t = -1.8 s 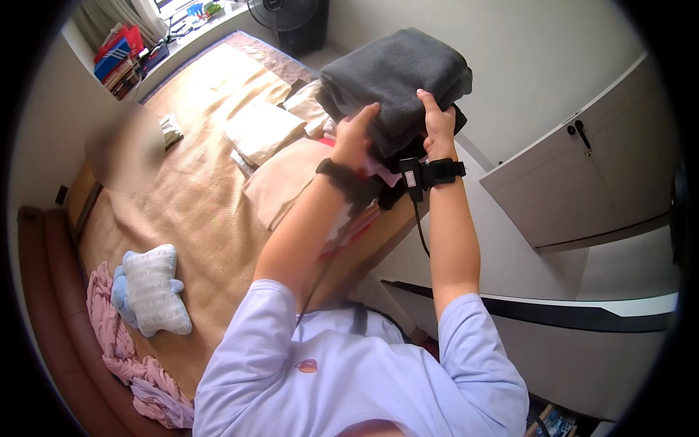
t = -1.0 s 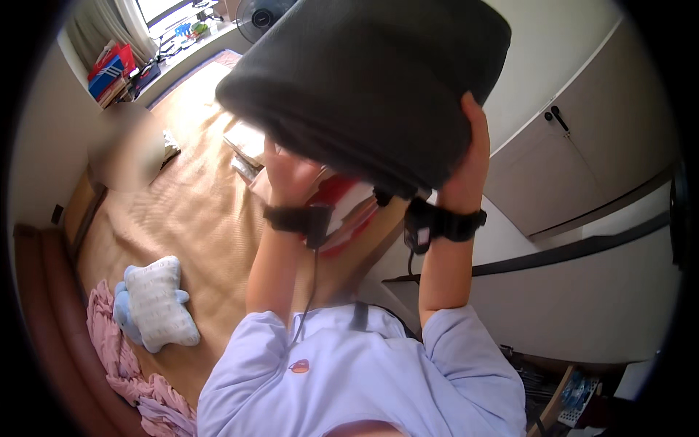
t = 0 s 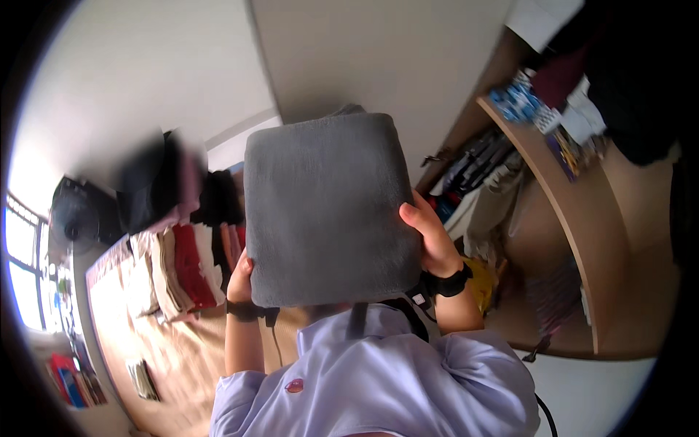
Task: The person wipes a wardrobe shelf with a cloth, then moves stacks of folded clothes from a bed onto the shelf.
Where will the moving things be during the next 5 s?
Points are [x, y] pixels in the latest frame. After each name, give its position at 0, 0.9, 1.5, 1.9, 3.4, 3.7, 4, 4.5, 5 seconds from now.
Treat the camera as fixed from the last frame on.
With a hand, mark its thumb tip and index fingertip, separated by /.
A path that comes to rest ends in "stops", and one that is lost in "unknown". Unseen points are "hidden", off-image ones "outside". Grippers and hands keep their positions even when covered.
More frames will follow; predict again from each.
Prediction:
folded grey garment: [331, 208] [599, 261] [609, 254] [607, 255] [626, 239] [629, 239] [633, 244] [627, 243] [627, 243]
left hand: [246, 262]/[268, 235] [573, 211]/[569, 220] [581, 253]/[590, 217] [579, 253]/[590, 221] [606, 240]/[622, 225] [606, 239]/[623, 216] [610, 246]/[621, 221] [603, 257]/[609, 243] [541, 246]/[541, 233]
right hand: [408, 206]/[382, 186] [621, 302]/[613, 286] [590, 290]/[617, 275] [586, 292]/[612, 272] [612, 258]/[625, 237] [614, 261]/[623, 243] [613, 256]/[620, 247] [609, 264]/[620, 244] [570, 236]/[575, 215]

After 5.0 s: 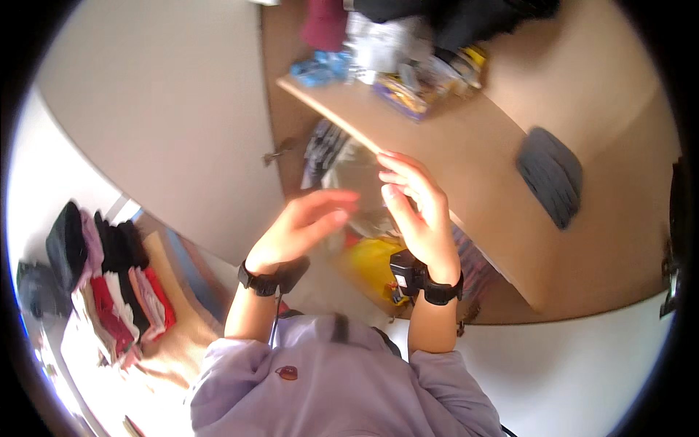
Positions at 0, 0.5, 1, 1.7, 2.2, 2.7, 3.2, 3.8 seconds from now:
folded black garment: [68, 243] [68, 243] [68, 243] [70, 254] [75, 254] [74, 252] [52, 266] [83, 283]
left hand: [343, 215]/[354, 198] [156, 222]/[164, 208] [92, 294]/[96, 285] [79, 280]/[83, 281] [76, 280]/[85, 283] [75, 280]/[80, 289] [51, 314]/[50, 304] [68, 337]/[61, 321]
right hand: [385, 190]/[384, 160] [163, 200]/[157, 189] [95, 247]/[97, 248] [63, 216]/[64, 208] [65, 225]/[74, 222] [64, 220]/[71, 211] [41, 212]/[45, 221] [77, 209]/[76, 204]

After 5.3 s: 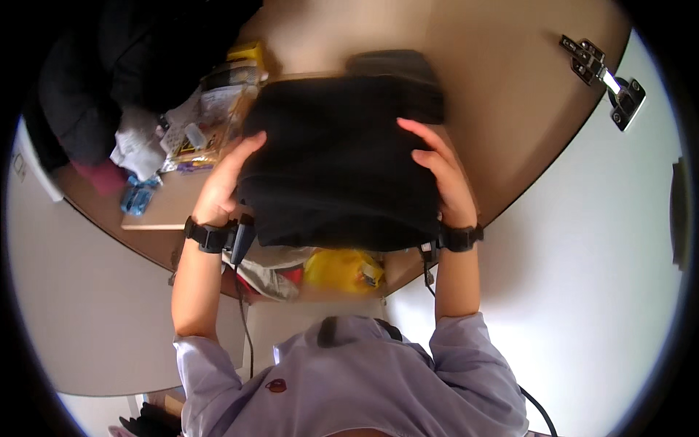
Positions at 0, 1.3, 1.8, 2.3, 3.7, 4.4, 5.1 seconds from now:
folded black garment: [341, 162] [338, 158] [390, 39] [396, 68] [402, 68] stops
white wardrobe door: [93, 300] [93, 300] [93, 300] [93, 300] [93, 300] [83, 283] [98, 348]
left hand: [260, 138]/[275, 140] [269, 136]/[277, 138] [335, 16]/[336, 26] [362, 46]/[363, 57] [181, 157]/[199, 147] [94, 392]/[89, 370] [179, 401]/[173, 389]
right hand: [419, 157]/[406, 129] [412, 154]/[409, 138] [444, 29]/[450, 17] [429, 65]/[425, 55] [212, 78]/[212, 74] [127, 403]/[118, 391] [152, 426]/[127, 393]

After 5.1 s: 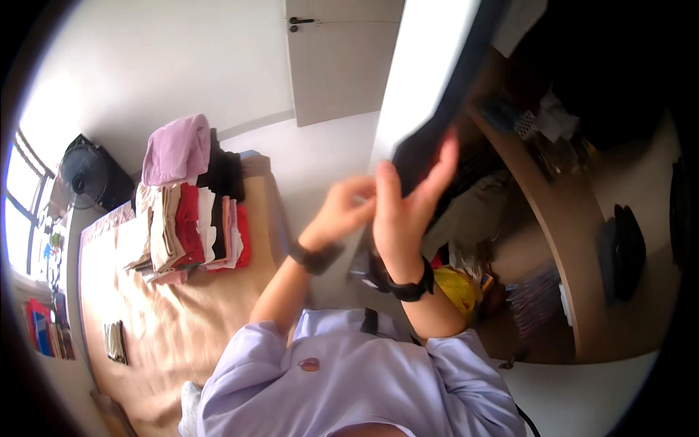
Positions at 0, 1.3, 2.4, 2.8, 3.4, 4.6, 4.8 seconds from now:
white wardrobe door: [431, 98] [56, 129] stops
left hand: [381, 200]/[384, 190] [204, 107]/[214, 99] [227, 59]/[232, 58] [204, 62]/[207, 60] [164, 81]/[165, 79] [107, 137]/[106, 138] [95, 151]/[94, 153]
right hand: [392, 166]/[450, 136] [272, 94]/[274, 86] [251, 50]/[247, 55] [225, 53]/[221, 58] [180, 70]/[178, 74] [123, 134]/[124, 138] [116, 153]/[117, 157]

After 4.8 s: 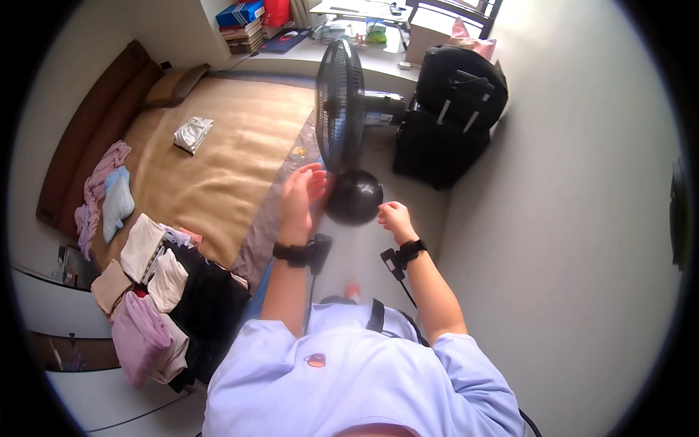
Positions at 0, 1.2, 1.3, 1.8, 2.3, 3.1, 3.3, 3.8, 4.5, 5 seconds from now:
left hand: [308, 171]/[317, 166] [358, 141]/[322, 126] [356, 144]/[321, 129] [361, 148]/[324, 138] [385, 140]/[347, 129] [369, 142]/[332, 131] [369, 141]/[329, 140] [388, 139]/[344, 139] [379, 151]/[335, 140] [373, 152]/[330, 142]
right hand: [382, 206]/[379, 208] [343, 153]/[347, 146] [340, 153]/[344, 148] [339, 147]/[342, 143] [350, 146]/[352, 143] [344, 140]/[346, 139] [343, 138]/[345, 137] [341, 139]/[342, 139] [348, 143]/[348, 144] [349, 145]/[348, 147]

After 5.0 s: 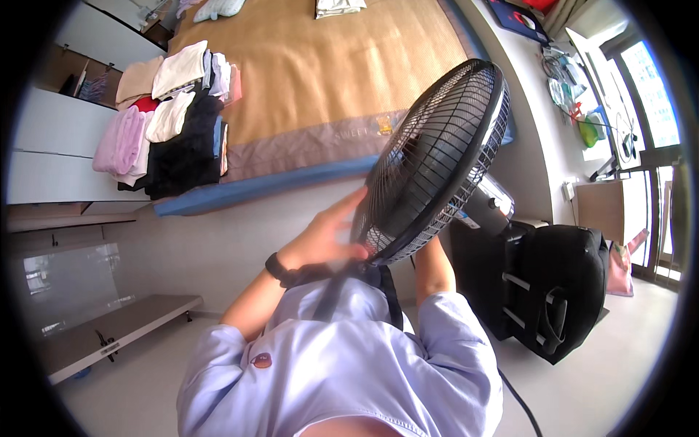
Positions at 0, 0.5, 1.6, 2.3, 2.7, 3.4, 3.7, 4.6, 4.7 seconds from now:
black pedestal fan: [433, 162] [437, 165] [459, 174] [459, 174] [459, 174] [459, 174] [459, 174] hidden hidden
left hand: [365, 259]/[363, 187] [369, 260]/[367, 187] [137, 255]/[137, 241] [100, 261]/[103, 254] [86, 245]/[89, 239] [70, 202]/[73, 198] [71, 180]/[74, 176] [82, 105]/[85, 103] [83, 101]/[86, 99]
right hand: [425, 181]/[425, 179] [419, 175]/[418, 174] [161, 191]/[163, 189] [93, 212]/[95, 215] [82, 198]/[85, 202] [75, 168]/[76, 170] [80, 147]/[81, 149] [98, 78]/[98, 80] [98, 75]/[99, 78]

